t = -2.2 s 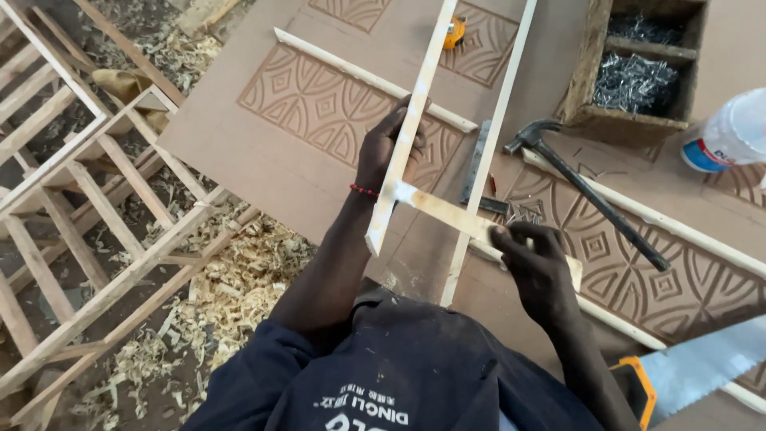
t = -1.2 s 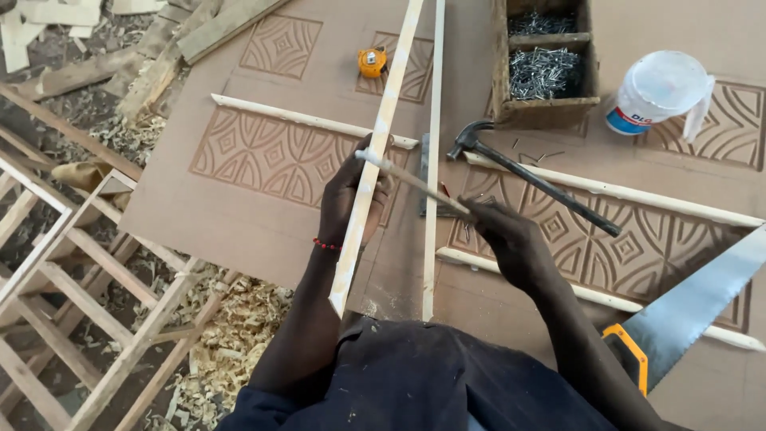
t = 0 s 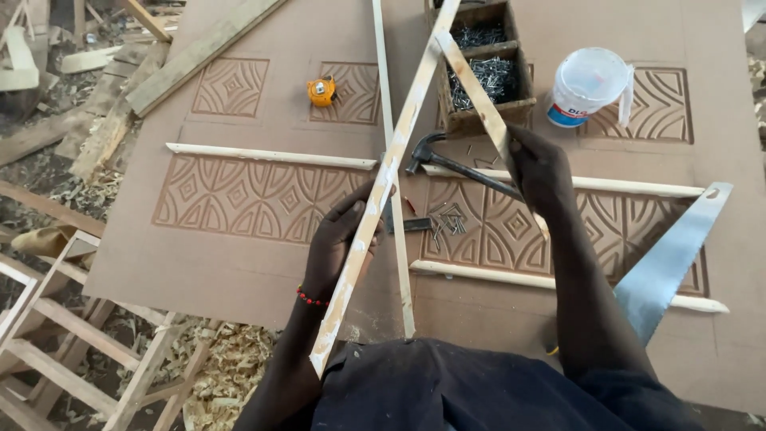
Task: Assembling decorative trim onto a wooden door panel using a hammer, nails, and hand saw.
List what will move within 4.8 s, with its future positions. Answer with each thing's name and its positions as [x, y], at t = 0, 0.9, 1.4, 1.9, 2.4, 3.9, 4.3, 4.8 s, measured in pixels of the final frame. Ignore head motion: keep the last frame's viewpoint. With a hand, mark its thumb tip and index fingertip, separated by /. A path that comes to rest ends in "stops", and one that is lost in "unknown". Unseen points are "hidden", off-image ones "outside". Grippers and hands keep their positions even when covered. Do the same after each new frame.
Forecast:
pale mitred wooden trim strip: [395, 153] [396, 169] [280, 163] [252, 215] [223, 218] [221, 240] [224, 240] [229, 235]
flat wooden glue spreader stick: [493, 126] [621, 72] [696, 101] [696, 101] hidden hidden hidden hidden
left hand: [361, 198]/[375, 175] [368, 229]/[378, 206] [294, 209]/[295, 194] [292, 220]/[281, 228] [238, 240]/[233, 235] [264, 248]/[262, 247] stops
right hand: [510, 138]/[504, 124] [648, 106]/[638, 116] [556, 54]/[574, 58] [343, 265]/[339, 246] [337, 239]/[332, 229] [351, 265]/[355, 257] [347, 257]/[352, 252] [349, 255]/[354, 253]

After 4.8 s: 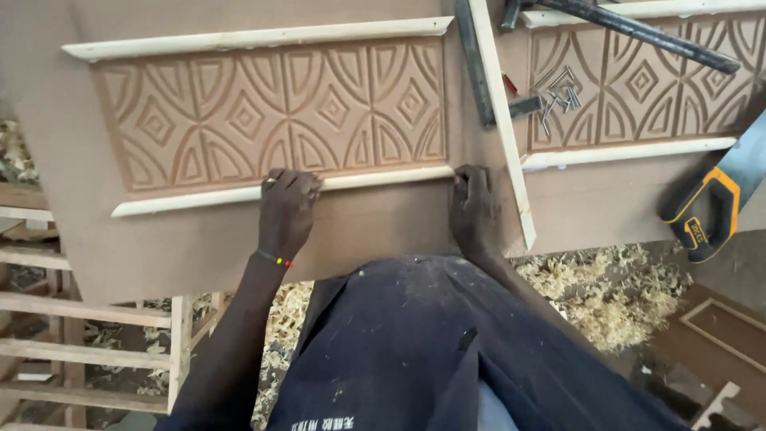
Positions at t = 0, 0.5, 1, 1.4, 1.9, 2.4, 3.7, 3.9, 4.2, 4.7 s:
black claw hammer: [622, 24] [622, 24] [622, 24] [622, 24] [622, 24] [622, 24] [622, 24] [621, 19] [616, 24] [557, 189]
small steel nail: hidden hidden hidden hidden hidden hidden [455, 217] [433, 208] [434, 209] [444, 165]
left hand: [321, 192]/[319, 188] [324, 188]/[323, 186] [319, 182]/[316, 181] [325, 190]/[320, 184] [342, 198]/[341, 168] [407, 237]/[398, 209] [458, 217]/[458, 211] [436, 211]/[434, 207] [434, 212]/[432, 206] [444, 171]/[444, 166]
right hand: [460, 177]/[459, 172] [459, 178]/[461, 175] [456, 176]/[460, 176] [457, 178]/[462, 178] [472, 176]/[478, 163] [571, 119]/[576, 114] [579, 113]/[576, 101] [642, 47]/[663, 17] [639, 52]/[643, 44] [571, 239]/[572, 225]

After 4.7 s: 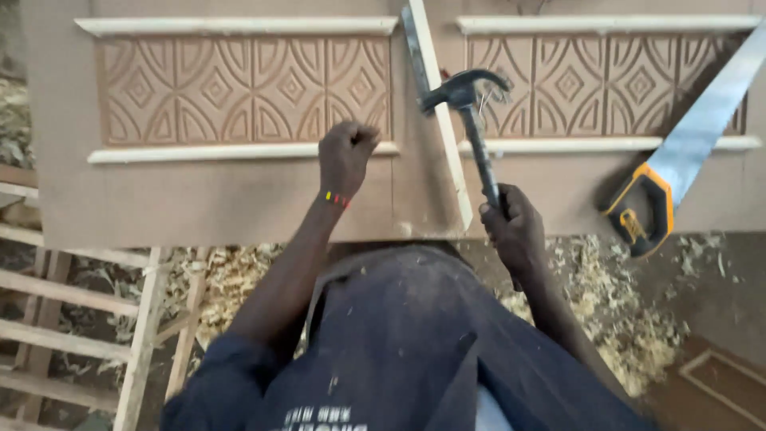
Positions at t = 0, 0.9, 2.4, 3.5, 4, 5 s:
black claw hammer: [483, 165] [443, 201] [438, 190] [440, 186] [425, 214] [402, 209]
right hand: [489, 205]/[492, 194] [444, 238]/[452, 202] [429, 218]/[437, 185] [432, 205]/[448, 174] [417, 237]/[428, 209] [396, 233]/[402, 205]

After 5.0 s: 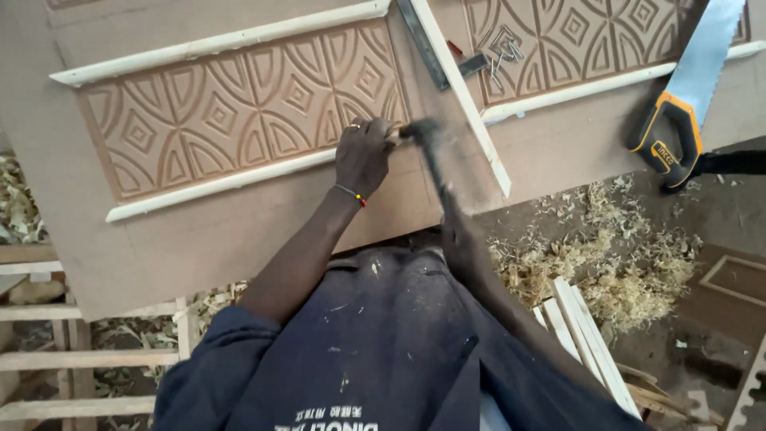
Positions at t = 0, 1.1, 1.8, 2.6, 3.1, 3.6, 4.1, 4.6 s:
black claw hammer: [443, 192] [462, 197] [480, 208] [480, 208] [480, 208] [480, 208] [478, 210] [443, 189]
small steel nail: hidden hidden hidden hidden [410, 129] [349, 146] [287, 163] [220, 182]
left hand: [393, 143]/[387, 130] [391, 144]/[385, 128] [382, 147]/[380, 132] [410, 141]/[401, 143] [397, 134]/[400, 134] [372, 151]/[376, 155] unknown
right hand: [447, 217]/[450, 187] [475, 236]/[477, 212] [515, 95]/[518, 104] [491, 43]/[489, 35] [430, 132]/[427, 118] [417, 193]/[422, 168] [456, 206]/[454, 190] [446, 210]/[449, 191]

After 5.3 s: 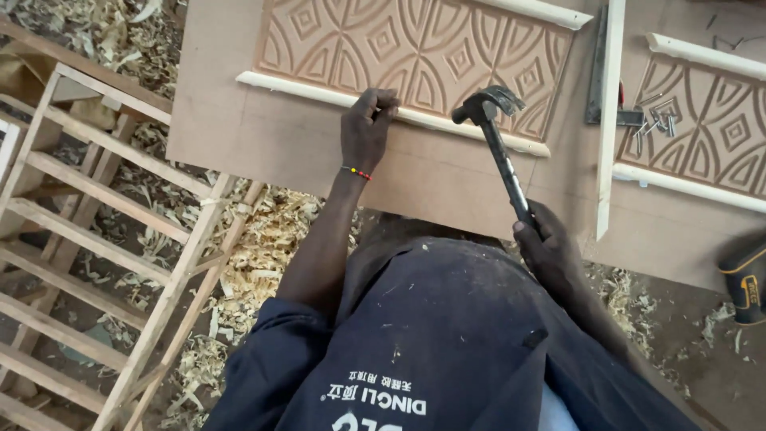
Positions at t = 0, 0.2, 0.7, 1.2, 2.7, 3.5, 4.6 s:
black claw hammer: [507, 177] [496, 176] [470, 161] [468, 151] [503, 141] [508, 166] [452, 150]
left hand: [393, 106]/[393, 96] [392, 104]/[396, 92] [400, 110]/[400, 93] [401, 112]/[397, 87] [372, 111]/[390, 93] [382, 117]/[382, 97] [378, 111]/[380, 97]
right hand: [520, 221]/[514, 203] [506, 218]/[503, 200] [483, 200]/[483, 182] [483, 194]/[484, 177] [505, 158]/[495, 155] [496, 206]/[500, 182] [462, 191]/[458, 167]

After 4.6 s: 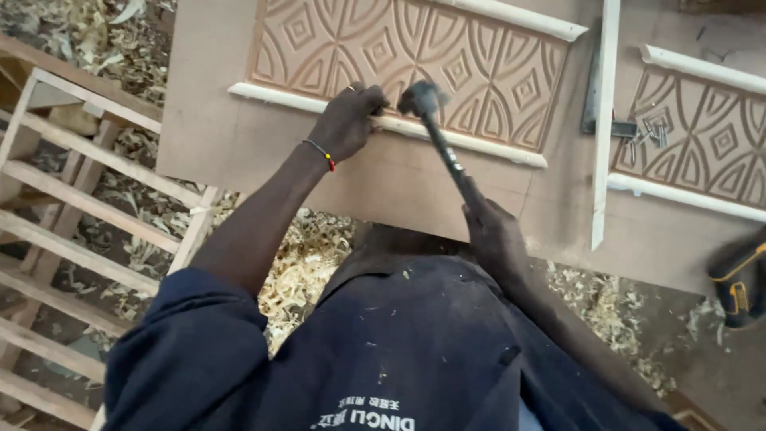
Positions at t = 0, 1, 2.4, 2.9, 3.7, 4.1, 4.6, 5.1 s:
black claw hammer: [455, 168] [489, 141] [489, 141] [489, 141] [479, 110] [379, 109] [316, 105] [358, 81]
small steel nail: hidden hidden hidden [452, 154] [233, 91] stops
left hand: [380, 129]/[381, 115] [381, 133]/[366, 116] [408, 121]/[406, 118] [441, 150]/[440, 152] [229, 90]/[227, 88] [235, 91]/[230, 87] [242, 94]/[221, 79] [244, 98]/[208, 84]
right hand: [467, 209]/[462, 186] [547, 145]/[540, 136] [661, 25]/[654, 37] [460, 162]/[460, 150] [485, 163]/[490, 129] [409, 152]/[398, 108] [354, 140]/[324, 102] [388, 126]/[371, 84]

